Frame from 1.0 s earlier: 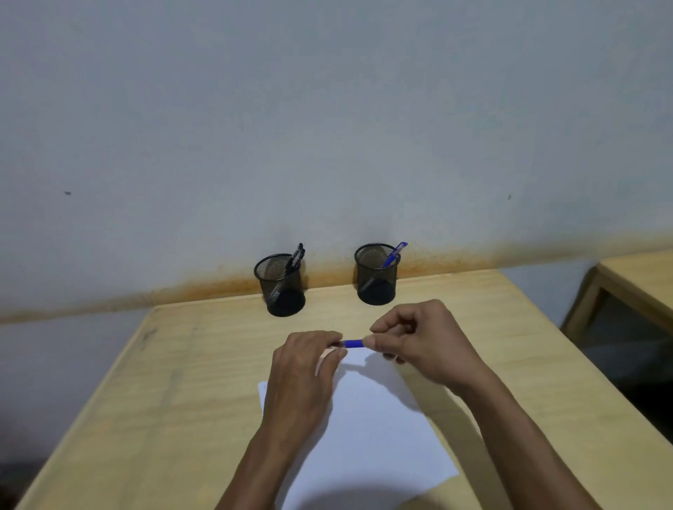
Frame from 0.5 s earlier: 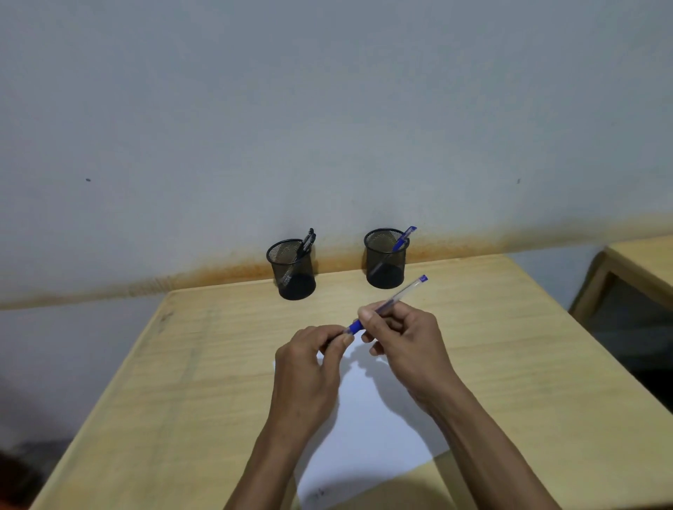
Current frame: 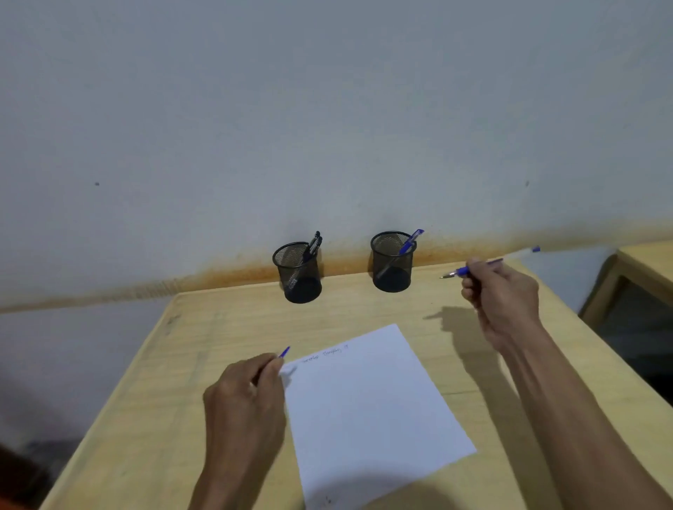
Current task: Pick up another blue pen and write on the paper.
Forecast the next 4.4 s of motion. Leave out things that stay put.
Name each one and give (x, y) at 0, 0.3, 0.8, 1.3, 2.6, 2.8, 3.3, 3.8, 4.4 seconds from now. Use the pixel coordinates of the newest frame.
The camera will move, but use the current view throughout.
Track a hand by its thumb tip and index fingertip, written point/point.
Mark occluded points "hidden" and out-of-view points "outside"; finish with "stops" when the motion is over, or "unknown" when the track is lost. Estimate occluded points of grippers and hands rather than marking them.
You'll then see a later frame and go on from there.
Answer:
blue pen with clear barrel: (490, 263) (421, 317) (424, 326) (421, 323) (391, 335) (393, 335) (395, 333) (404, 327) (414, 323)
clear pen cap with blue clip: (283, 354) (305, 333) (317, 322) (311, 323) stops
left hand: (274, 362)/(284, 373) (298, 337)/(305, 342) (307, 316)/(310, 329) (339, 359)/(338, 350) stops
right hand: (470, 261)/(467, 271) (403, 314)/(397, 322) (405, 325)/(402, 336) (383, 332)/(388, 328) (356, 343)/(368, 346) (358, 344)/(370, 346) (360, 343)/(370, 345) (368, 338)/(377, 338) (376, 324)/(382, 327)

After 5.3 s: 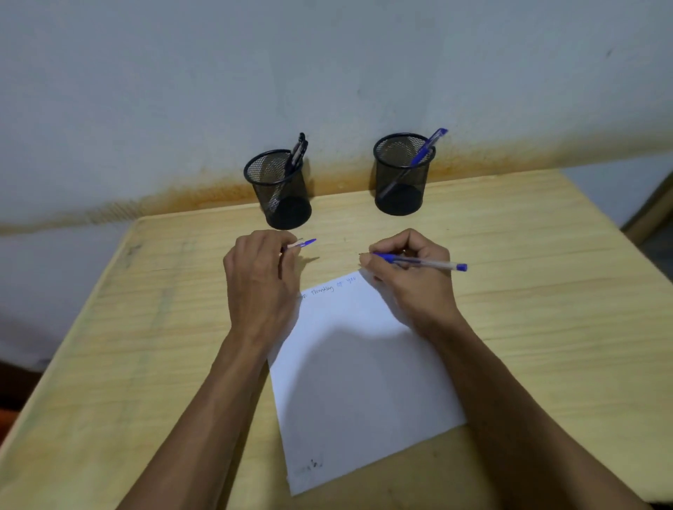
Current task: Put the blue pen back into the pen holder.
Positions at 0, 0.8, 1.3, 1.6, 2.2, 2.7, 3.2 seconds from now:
blue pen with clear barrel: (415, 262) (405, 275) (400, 279) (377, 254) (444, 220) (446, 128) (418, 155)
clear pen cap with blue clip: (299, 244) (318, 311) (329, 314) (325, 286) (456, 180) (470, 108) (437, 137)
left hand: (290, 249)/(293, 245) (311, 318)/(320, 310) (320, 322)/(330, 312) (322, 295)/(322, 288) (387, 219)/(371, 198) (412, 155)/(370, 133) (413, 159)/(384, 137)
right hand: (366, 260)/(375, 259) (355, 282)/(361, 287) (344, 289)/(350, 294) (401, 264)/(424, 251) (448, 191)/(451, 188) (464, 104)/(463, 123) (433, 136)/(433, 147)

